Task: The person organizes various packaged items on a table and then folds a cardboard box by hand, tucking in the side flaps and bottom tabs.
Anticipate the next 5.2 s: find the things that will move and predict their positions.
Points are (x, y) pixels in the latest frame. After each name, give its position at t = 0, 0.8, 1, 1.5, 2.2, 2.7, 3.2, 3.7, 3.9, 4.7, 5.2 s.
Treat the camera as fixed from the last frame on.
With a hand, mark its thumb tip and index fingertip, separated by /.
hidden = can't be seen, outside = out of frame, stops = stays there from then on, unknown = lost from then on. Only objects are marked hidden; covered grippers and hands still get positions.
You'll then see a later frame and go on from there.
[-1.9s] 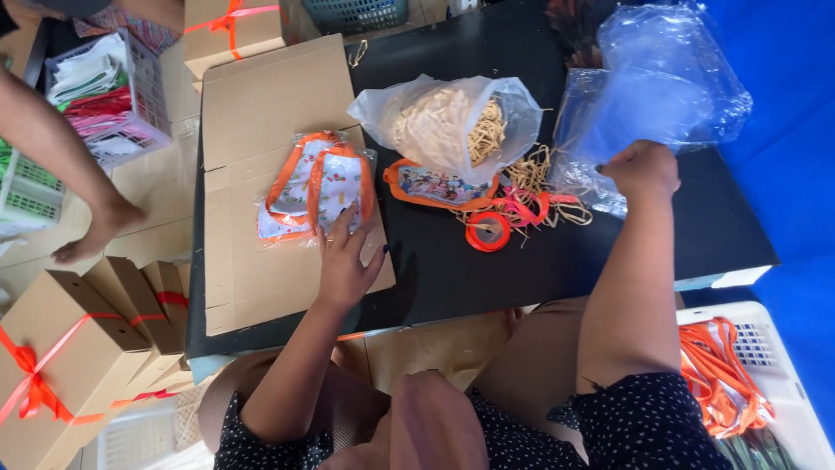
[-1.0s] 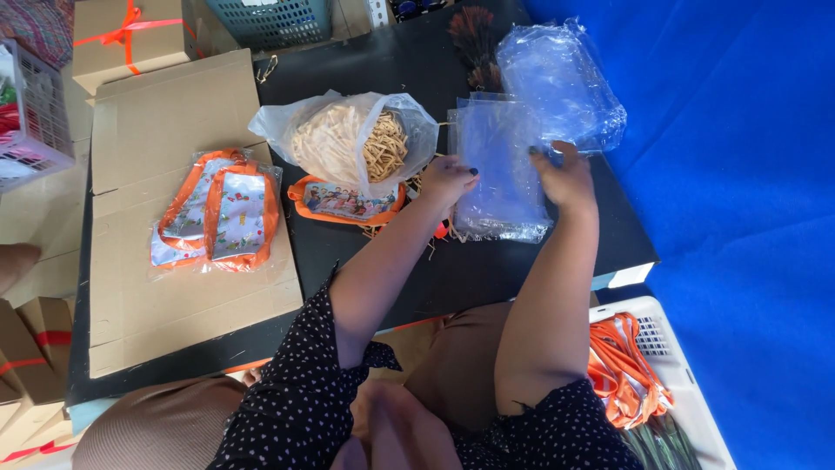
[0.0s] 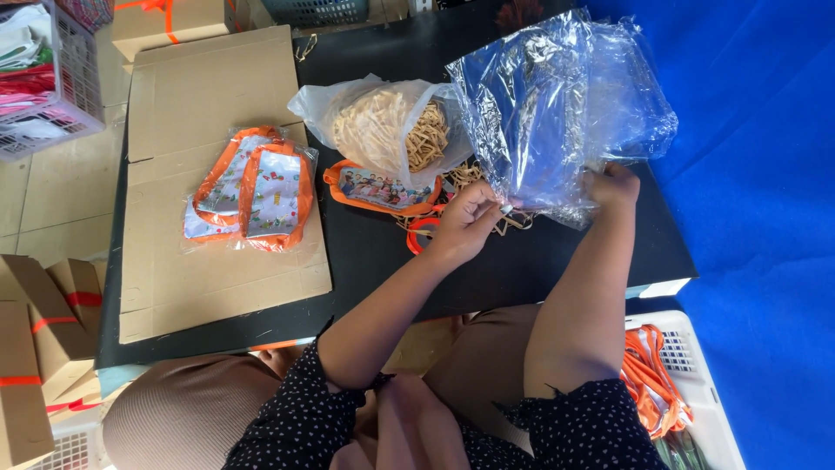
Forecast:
stack of clear plastic bags: (574, 146) (583, 143) (579, 144) (592, 148) (596, 160) stops
single clear plastic bag: (519, 117) (551, 255) (544, 264) (419, 213) (294, 181) (306, 191) (340, 207) (346, 206) stops
left hand: (506, 207)/(499, 208) (536, 248)/(547, 254) (521, 254)/(539, 251) (429, 207)/(434, 201) (324, 211)/(333, 227) (335, 237)/(322, 227) (360, 257)/(326, 242) (363, 262)/(351, 228) (357, 258)/(340, 222) (370, 259)/(357, 221) (369, 262)/(355, 217)
right hand: (585, 174)/(595, 176) (591, 162)/(606, 165) (586, 168)/(607, 172) (601, 145)/(642, 165) (388, 225)/(384, 217) (431, 208)/(425, 205) (424, 216)/(424, 219) (420, 236)/(418, 227) (418, 234)/(415, 220) (418, 234)/(418, 210) (423, 247)/(414, 207)

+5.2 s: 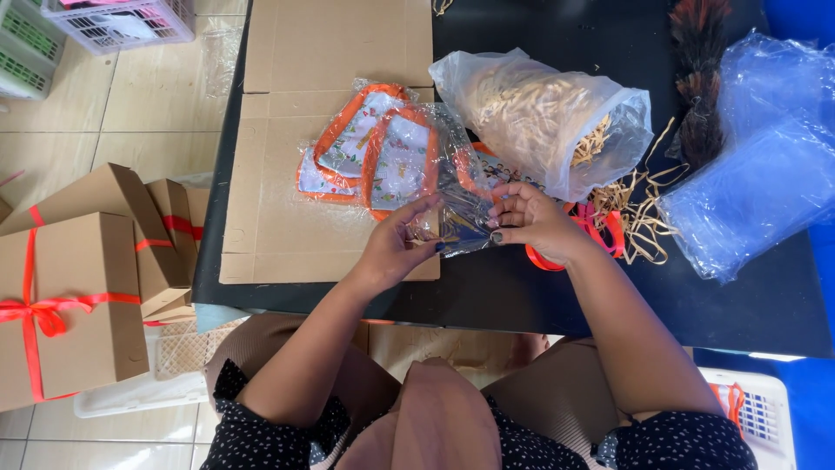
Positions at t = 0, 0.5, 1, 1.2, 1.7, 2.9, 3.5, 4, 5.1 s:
single clear plastic bag: (428, 172) (412, 162) (381, 158) (382, 159) (386, 154) (381, 158) (347, 133) (355, 147) (368, 165)
orange and white printed pencil pouch: (498, 174) (498, 174) (507, 156) (519, 153) (444, 261) (462, 256) (470, 236) (463, 248) (454, 242)
left hand: (443, 245)/(438, 194) (419, 228)/(412, 185) (397, 213)/(381, 171) (397, 209)/(374, 164) (380, 207)/(379, 174) (388, 205)/(389, 178) (418, 226)/(396, 178) (416, 236)/(390, 177) (410, 225)/(355, 191)
right hand: (497, 239)/(495, 194) (494, 217)/(504, 191) (544, 181)/(546, 175) (579, 179)/(567, 183) (505, 229)/(488, 232) (513, 221)/(498, 219) (518, 211)/(506, 213) (505, 225)/(490, 229) (502, 217)/(487, 216)

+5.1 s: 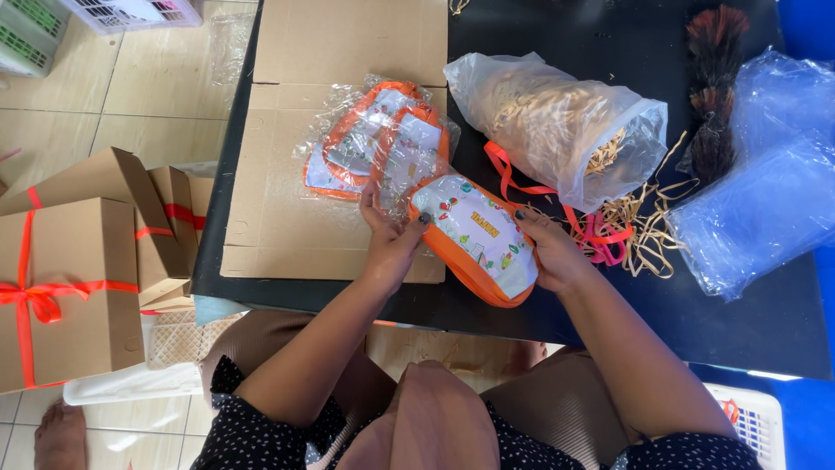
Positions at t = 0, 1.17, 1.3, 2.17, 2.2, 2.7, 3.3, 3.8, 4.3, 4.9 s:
single clear plastic bag: (385, 157) (399, 184) (403, 187) (425, 205) (425, 205) (432, 201) (432, 185) (436, 173) (444, 176) (444, 184)
orange and white printed pencil pouch: (474, 238) (448, 214) (444, 213) (448, 218) (448, 218) (441, 209) (430, 175) (434, 160) (444, 171) (444, 180)
left hand: (424, 219)/(370, 182) (447, 244)/(420, 191) (452, 251)/(430, 198) (459, 275)/(428, 195) (457, 273)/(426, 194) (457, 263)/(438, 200) (441, 242)/(403, 186) (419, 228)/(411, 190) (433, 245)/(433, 196) (456, 261)/(448, 257)
right hand: (515, 216)/(499, 215) (506, 232)/(493, 212) (505, 228)/(497, 206) (497, 231)/(492, 228) (496, 235)/(492, 231) (496, 245)/(500, 246) (485, 260)/(477, 252) (478, 275)/(488, 234) (486, 242)/(479, 237) (491, 239)/(481, 236)

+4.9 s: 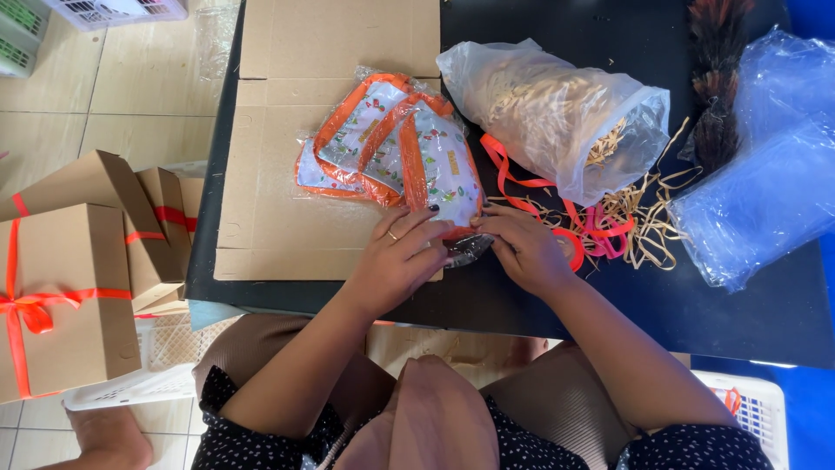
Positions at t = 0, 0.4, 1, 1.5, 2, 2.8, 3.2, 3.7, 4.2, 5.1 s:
single clear plastic bag: (440, 176) (437, 178) (454, 187) (453, 203) (455, 204) (454, 186) (492, 173) (545, 169) (572, 173) (577, 159)
orange and white printed pencil pouch: (440, 172) (437, 178) (454, 187) (453, 203) (455, 204) (454, 186) (492, 173) (545, 169) (572, 173) (577, 159)
pile of wrapped orange-trimmed pouches: (368, 136) (368, 136) (368, 136) (368, 136) (368, 136) (376, 145) (434, 166) (485, 167) (515, 169) (506, 156)
left hand: (454, 256)/(445, 252) (436, 240)/(421, 246) (428, 228)/(422, 230) (444, 245)/(434, 216) (446, 239)/(444, 216) (355, 186)/(304, 148) (400, 226)/(392, 198) (441, 238)/(439, 200) (461, 226)/(453, 173) (385, 256)/(396, 226)
right hand: (489, 232)/(479, 230) (485, 231)/(473, 235) (479, 232)/(471, 241) (478, 237)/(487, 226) (446, 268)/(437, 241) (461, 241)/(445, 214) (495, 225)/(478, 191) (505, 228)/(515, 180) (508, 229)/(527, 178) (468, 242)/(455, 218)

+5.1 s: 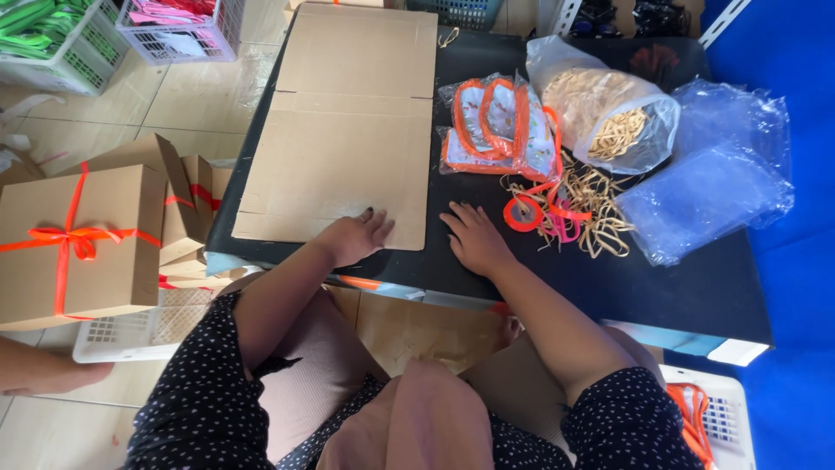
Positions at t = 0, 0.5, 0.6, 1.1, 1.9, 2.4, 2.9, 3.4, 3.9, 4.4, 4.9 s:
flat brown cardboard box blank: (346, 124) (352, 147) (351, 149) (351, 152) (344, 155) (342, 164) (342, 165) (343, 166) stops
left hand: (381, 245)/(392, 222) (397, 250)/(403, 235) (397, 247)/(402, 238) (390, 242)/(391, 237) (387, 265)/(392, 254) (387, 266)/(392, 258) (386, 267)/(392, 256) (387, 265)/(392, 258) (392, 263)/(399, 247) (394, 254)/(398, 243) (391, 267)/(379, 238)
right hand: (452, 236)/(442, 217) (465, 244)/(457, 226) (466, 242)/(459, 222) (432, 231)/(423, 220) (424, 263)/(423, 233) (429, 271)/(424, 242) (428, 269)/(424, 243) (423, 266)/(426, 242) (423, 251)/(418, 240) (414, 268)/(405, 242) (410, 281)/(406, 259)

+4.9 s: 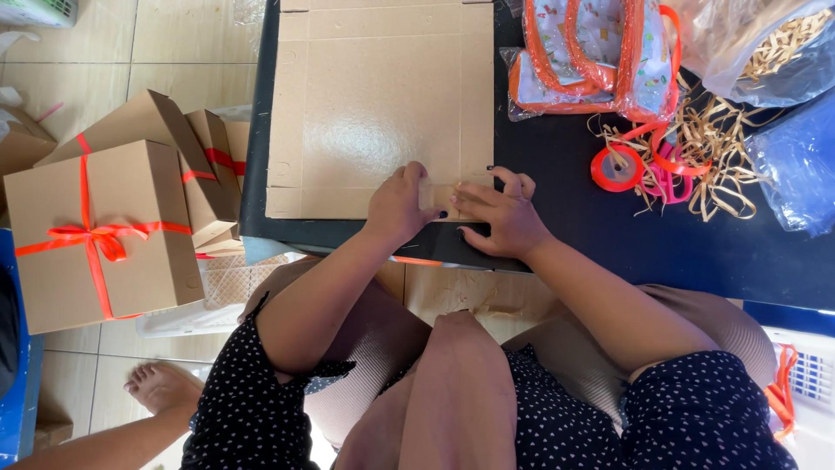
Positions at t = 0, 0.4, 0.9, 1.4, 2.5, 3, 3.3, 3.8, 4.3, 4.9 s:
flat brown cardboard box blank: (384, 94) (379, 97) (365, 101) (355, 102) (341, 102) (391, 117) (398, 108) (407, 114) stops
left hand: (438, 214)/(422, 180) (411, 200)/(385, 155) (292, 203)/(262, 195) (284, 189)/(280, 167) (244, 188)/(231, 173) (308, 224)/(315, 205) (305, 219)/(312, 201) (384, 236)/(377, 228) (385, 231)/(369, 185) (336, 209)/(325, 184)
right hand: (461, 229)/(456, 204) (454, 222)/(454, 204) (451, 213)/(451, 163) (442, 215)/(439, 169) (457, 176)/(476, 180) (493, 244)/(479, 209) (461, 226)/(444, 210) (463, 224)/(455, 217) (457, 214)/(434, 193) (441, 253)/(458, 248)

